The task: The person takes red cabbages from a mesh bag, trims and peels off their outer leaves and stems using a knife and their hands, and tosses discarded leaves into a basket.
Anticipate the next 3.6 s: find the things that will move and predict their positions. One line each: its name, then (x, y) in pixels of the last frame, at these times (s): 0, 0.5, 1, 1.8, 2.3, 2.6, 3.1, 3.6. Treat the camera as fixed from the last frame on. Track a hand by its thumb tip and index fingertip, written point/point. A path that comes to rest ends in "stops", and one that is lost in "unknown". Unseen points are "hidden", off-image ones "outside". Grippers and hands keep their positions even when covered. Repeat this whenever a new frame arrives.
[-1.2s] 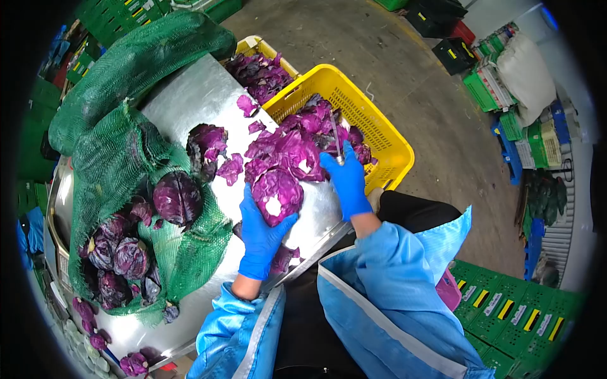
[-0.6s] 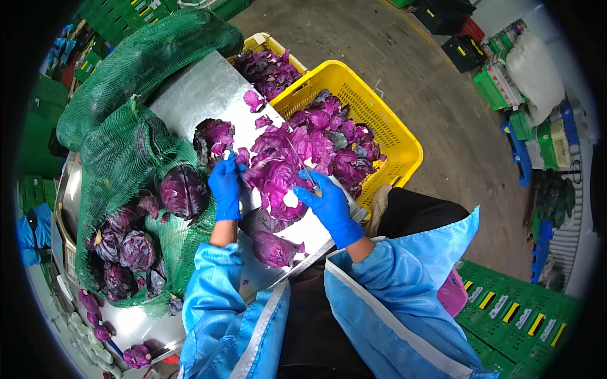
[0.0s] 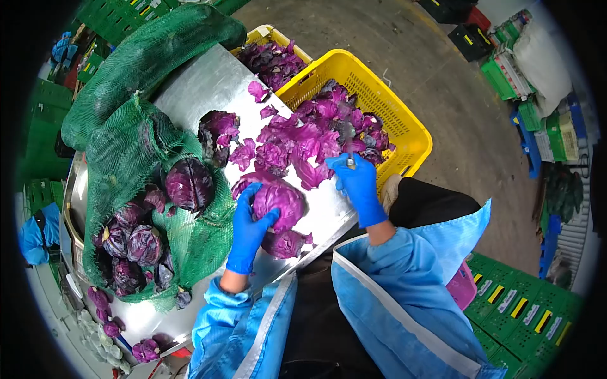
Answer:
red cabbage head: (280, 205) (271, 231) (241, 218) (233, 220) (223, 211) (225, 249) (177, 304) (135, 332)
knife: (350, 157) (290, 165) (345, 114) (271, 193) (324, 131) (265, 167) (249, 229) hidden
pile of loose cabbage leaves: (296, 150) (286, 167) (307, 132) (335, 131) stops
bright purple cabbage leaf: hidden hidden hidden hidden (297, 150) (254, 163) stops
purple cabbage leaf: (285, 244) (285, 244) (285, 244) (285, 244) (285, 244) (285, 244) (288, 256) hidden
dark purple cabbage leaf: (284, 210) (284, 210) (284, 210) (284, 210) (284, 210) (284, 210) (284, 210) (327, 159)
left hand: (279, 210)/(260, 185) (282, 242)/(260, 207) (228, 224)/(233, 200) (278, 218)/(267, 197) (234, 202)/(250, 189) (263, 220)/(259, 207) (180, 294)/(179, 281) (162, 237)/(144, 223)
right hand: (322, 172)/(319, 165) (295, 183)/(307, 178) (335, 134)/(346, 115) (254, 214)/(251, 192) (315, 161)/(321, 138) (257, 206)/(252, 186) (256, 248)/(254, 245) (284, 174)/(281, 166)

